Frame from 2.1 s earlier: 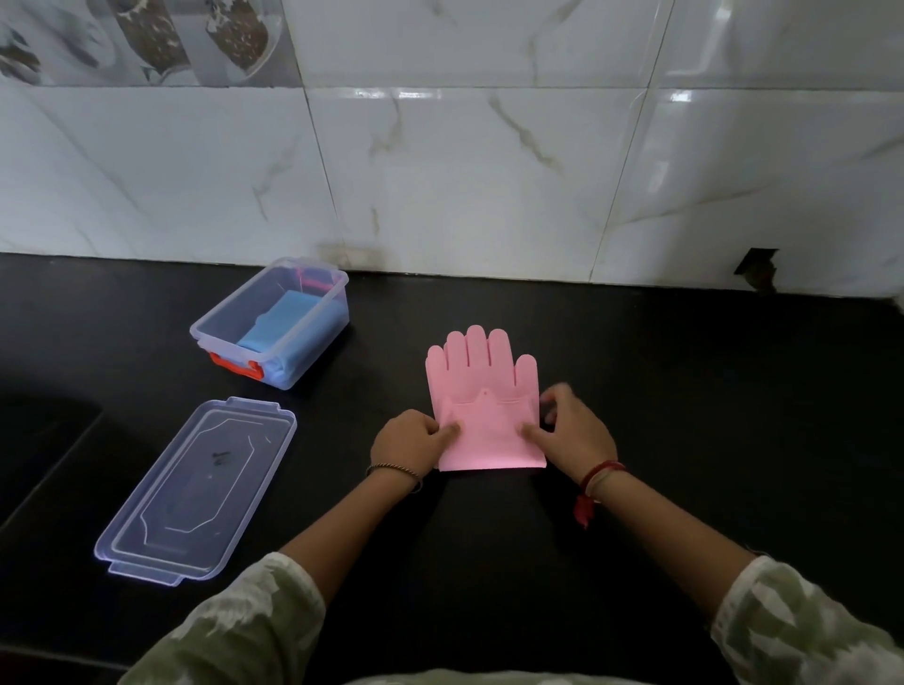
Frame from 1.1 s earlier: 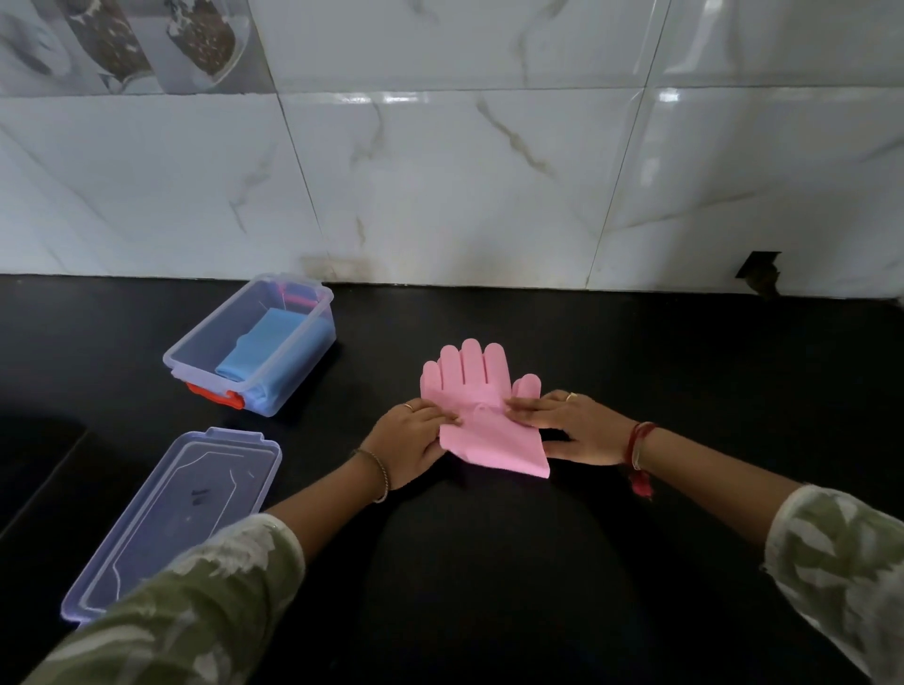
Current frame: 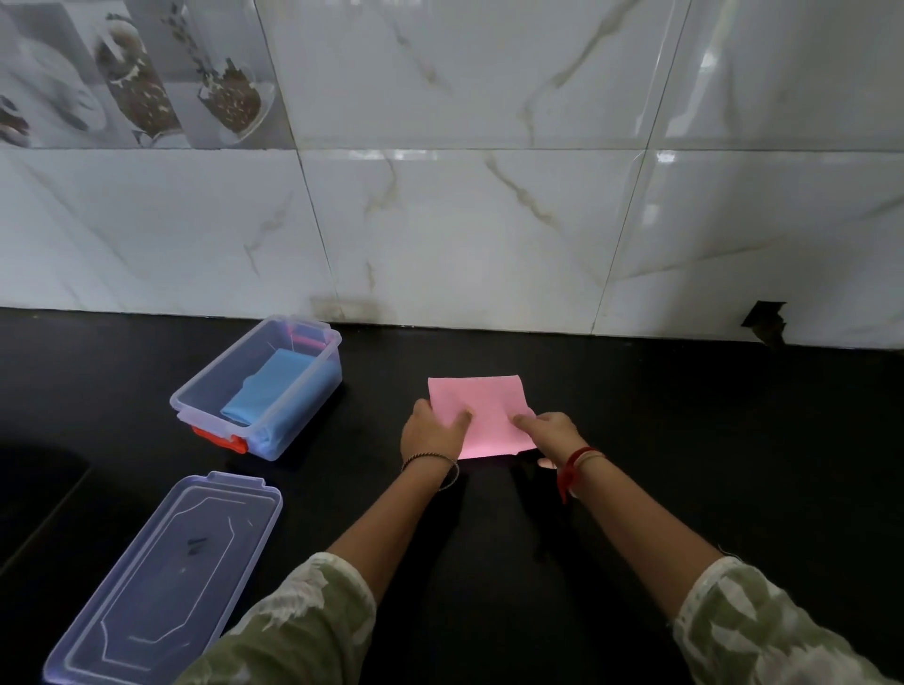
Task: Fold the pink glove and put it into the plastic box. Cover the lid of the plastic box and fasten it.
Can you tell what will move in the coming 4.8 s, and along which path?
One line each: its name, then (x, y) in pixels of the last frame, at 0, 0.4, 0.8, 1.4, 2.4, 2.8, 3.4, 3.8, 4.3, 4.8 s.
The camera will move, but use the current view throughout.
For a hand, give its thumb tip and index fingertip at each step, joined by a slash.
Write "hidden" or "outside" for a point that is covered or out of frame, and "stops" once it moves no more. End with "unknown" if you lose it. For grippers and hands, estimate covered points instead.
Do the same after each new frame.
pink rubber glove: (482, 415) (466, 446) (383, 421) (245, 350) (255, 364) (255, 371) (315, 384) (424, 456) (434, 501) (434, 499)
clear plastic box with red latches: (260, 390) (260, 390) (260, 390) (260, 390) (260, 390) (256, 388) (321, 396) (427, 458) (445, 501) (451, 500)
clear plastic lid: (169, 582) (169, 582) (169, 582) (169, 582) (169, 582) (169, 582) (169, 582) (169, 582) (169, 582) (117, 600)
left hand: (466, 409)/(436, 411) (454, 416)/(452, 432) (364, 399)/(370, 390) (227, 343)/(230, 340) (276, 409)/(256, 386) (270, 395)/(251, 374) (335, 425)/(324, 386) (420, 512)/(424, 450) (404, 513)/(391, 441) (265, 502)/(267, 490)
right hand: (512, 414)/(524, 423) (492, 432)/(491, 423) (416, 402)/(405, 387) (281, 333)/(284, 329) (262, 396)/(274, 359) (255, 375)/(270, 347) (337, 412)/(348, 412) (446, 485)/(447, 482) (458, 520)/(454, 511) (438, 521)/(440, 513)

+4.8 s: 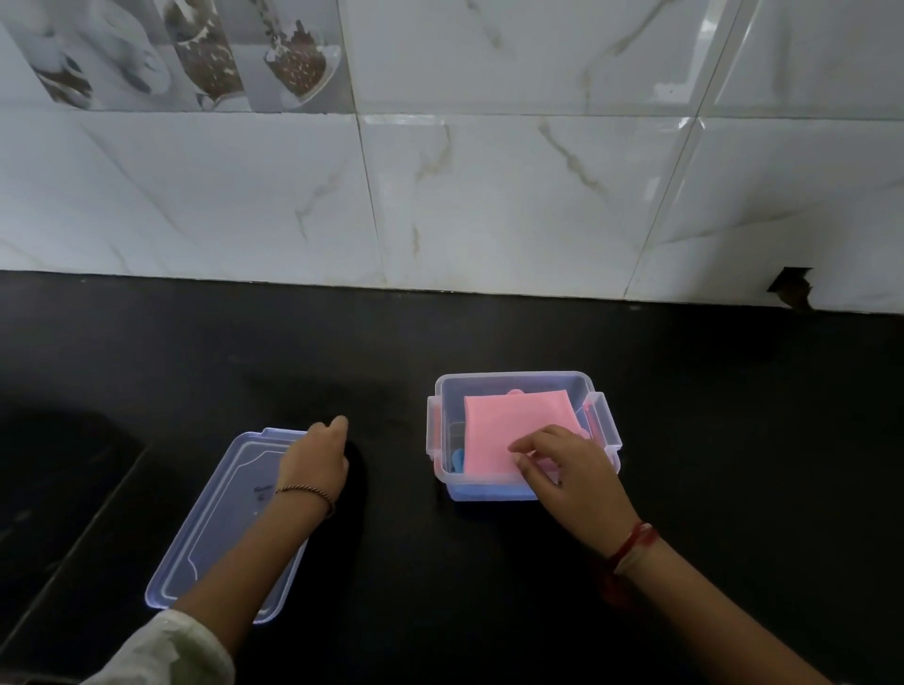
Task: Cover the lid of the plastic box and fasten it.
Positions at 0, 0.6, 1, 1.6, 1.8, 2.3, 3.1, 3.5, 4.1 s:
pink rubber glove: (517, 431) (528, 414) stops
clear plastic lid: (233, 520) (491, 306) (588, 326) (521, 408) (518, 413) (527, 411) stops
left hand: (340, 445)/(340, 435) (492, 254)/(483, 194) (590, 370)/(561, 293) (451, 422)/(435, 406) (452, 437)/(429, 414) (459, 434)/(439, 415) (450, 444)/(452, 442) (458, 425)/(430, 404) (456, 424)/(434, 396)
right hand: (512, 453)/(511, 448) (519, 408)/(511, 394) (591, 398)/(556, 388) (590, 407)/(608, 383) (590, 419)/(602, 397) (601, 421)/(604, 401) (627, 434)/(603, 433) (614, 426)/(596, 418) (621, 426)/(604, 418)

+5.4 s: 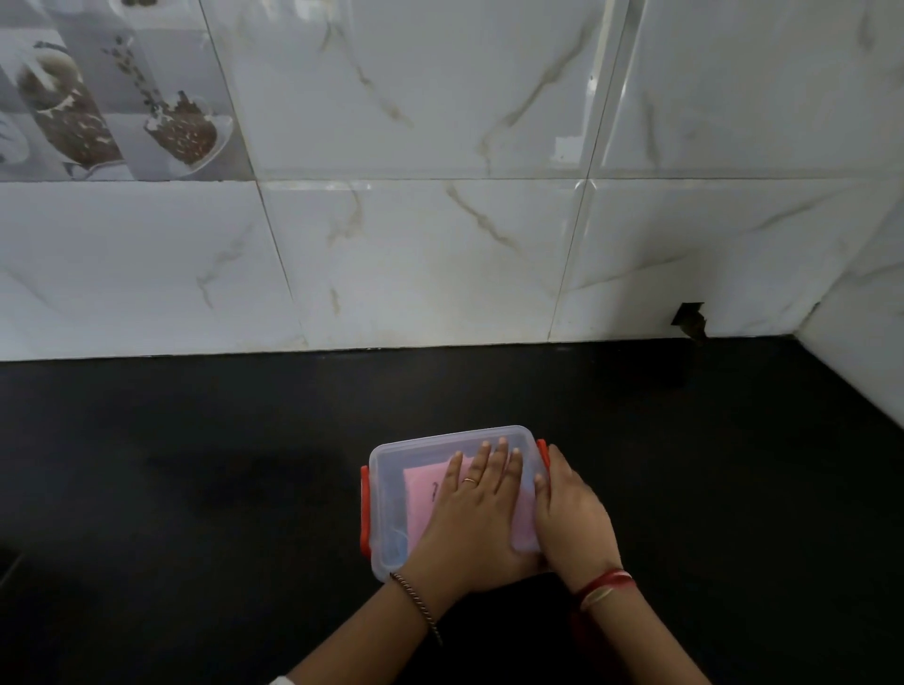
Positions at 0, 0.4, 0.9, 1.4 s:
pink rubber glove: (445, 494) (445, 494) (495, 470) (528, 367)
clear plastic box with red latches: (455, 506) (460, 505) (492, 480) (519, 387)
clear plastic lid: (455, 497) (460, 495) (492, 469) (520, 378)
left hand: (553, 545)/(519, 443) (489, 556)/(458, 467) (495, 524)/(465, 448) (527, 402)/(495, 379)
right hand: (532, 482)/(546, 440) (496, 507)/(496, 456) (525, 475)/(531, 433) (556, 373)/(555, 356)

